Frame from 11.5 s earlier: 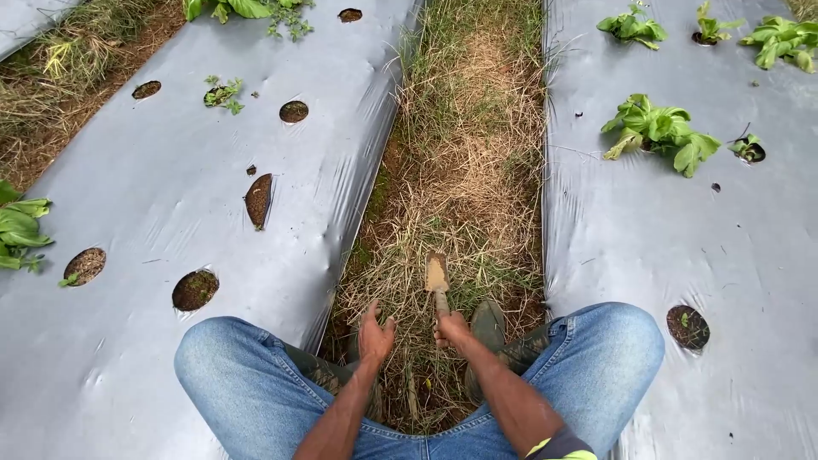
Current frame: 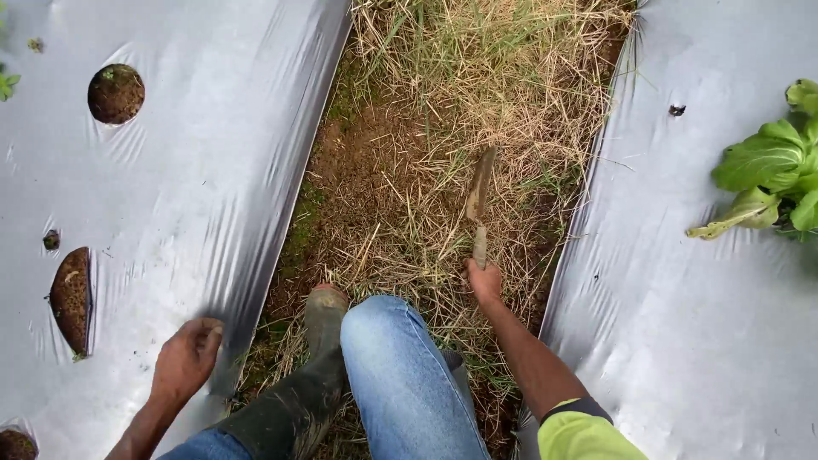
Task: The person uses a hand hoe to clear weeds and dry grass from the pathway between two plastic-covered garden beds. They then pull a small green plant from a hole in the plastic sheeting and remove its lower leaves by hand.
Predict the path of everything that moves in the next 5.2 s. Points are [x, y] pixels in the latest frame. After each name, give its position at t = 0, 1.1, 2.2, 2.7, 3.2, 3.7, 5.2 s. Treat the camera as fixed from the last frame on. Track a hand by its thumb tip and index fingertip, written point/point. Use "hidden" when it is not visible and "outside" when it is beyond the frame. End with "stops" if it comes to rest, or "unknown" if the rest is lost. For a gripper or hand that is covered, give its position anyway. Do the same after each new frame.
machete-like hand hoe with muddy blade: [479, 211] [487, 208] [336, 260] [448, 271] [495, 277] [446, 297] [474, 248]
thin pale grass stalk: hidden [385, 118] [316, 187] hidden hidden hidden [355, 179]
left hand: [223, 333]/[223, 333] [367, 139]/[378, 135] [291, 194]/[305, 193] [310, 194]/[324, 192] [331, 201]/[345, 206] [343, 214]/[343, 223] [326, 202]/[335, 191]
right hand: [470, 264]/[472, 269] [472, 261]/[473, 271] [400, 376]/[408, 342] [464, 384]/[468, 342] [498, 385]/[510, 344] [483, 389]/[503, 349] [477, 358]/[486, 341]

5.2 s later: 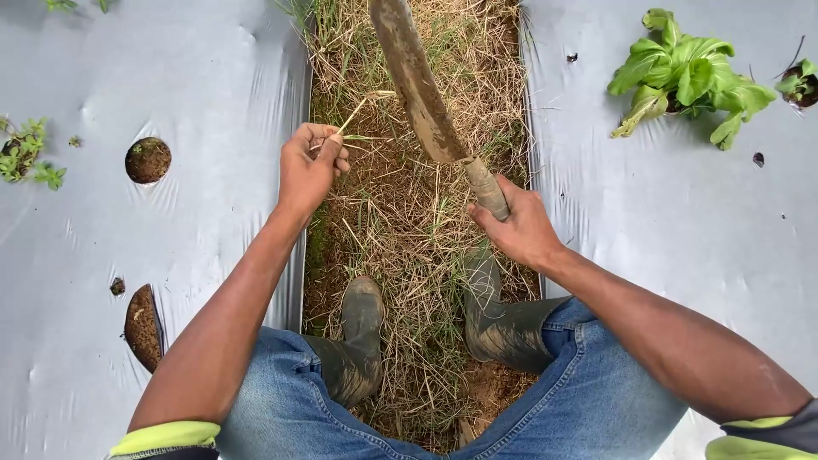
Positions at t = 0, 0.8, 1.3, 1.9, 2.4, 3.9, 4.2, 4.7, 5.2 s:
machete-like hand hoe with muddy blade: [444, 134] [443, 141] [442, 171] [424, 172] [435, 175] [488, 139] [484, 147] [557, 104] [497, 160]
thin pale grass stalk: [350, 119] [356, 121] [350, 122] [362, 151] [347, 128] [330, 134] [335, 137] hidden hidden
left hand: [335, 141]/[338, 133] [337, 138]/[343, 140] [334, 136]/[340, 144] [345, 147]/[348, 150] [321, 126]/[322, 137] [313, 140]/[320, 131] [316, 143]/[320, 133] [370, 216]/[372, 164] [381, 311]/[381, 262]
right hand: [474, 213]/[476, 203] [480, 204]/[486, 192] [485, 224]/[488, 216] [476, 219]/[477, 206] [481, 224]/[485, 209] [516, 184]/[518, 178] [515, 186]/[520, 183] [545, 180]/[551, 176] [488, 205]/[498, 198]

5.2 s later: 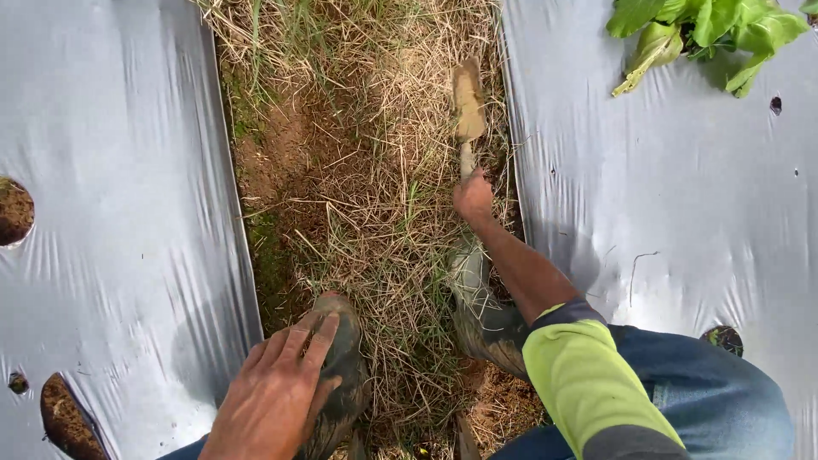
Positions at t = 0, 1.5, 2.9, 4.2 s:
machete-like hand hoe with muddy blade: [469, 128] [465, 130] [473, 113] [378, 109]
left hand: [337, 380]/[329, 317] [387, 405]/[391, 344] [403, 402]/[410, 339] [407, 368]/[413, 341]
right hand: [462, 185]/[473, 174] [435, 194]/[441, 186] [452, 184]/[460, 174] [394, 167]/[395, 165]

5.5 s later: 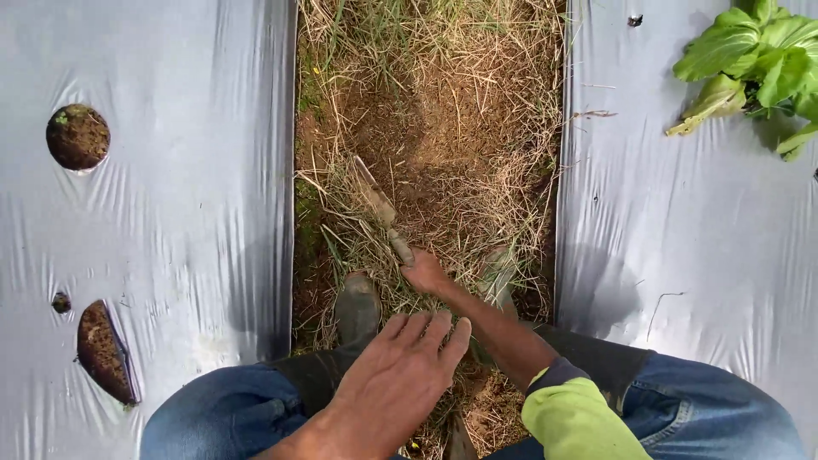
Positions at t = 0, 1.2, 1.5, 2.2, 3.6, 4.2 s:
machete-like hand hoe with muddy blade: [385, 217] [570, 121] [537, 133] [529, 170] [448, 223] [511, 166]
left hand: [431, 365]/[456, 317] [422, 297]/[432, 261] [423, 298]/[434, 262] [428, 302]/[441, 266] [422, 296]/[438, 262] [423, 296]/[438, 260]
right hand: [406, 265]/[408, 266] [526, 198]/[545, 183] [510, 205]/[526, 191] [503, 235]/[515, 224] [458, 263]/[474, 243] [479, 222]/[496, 212]

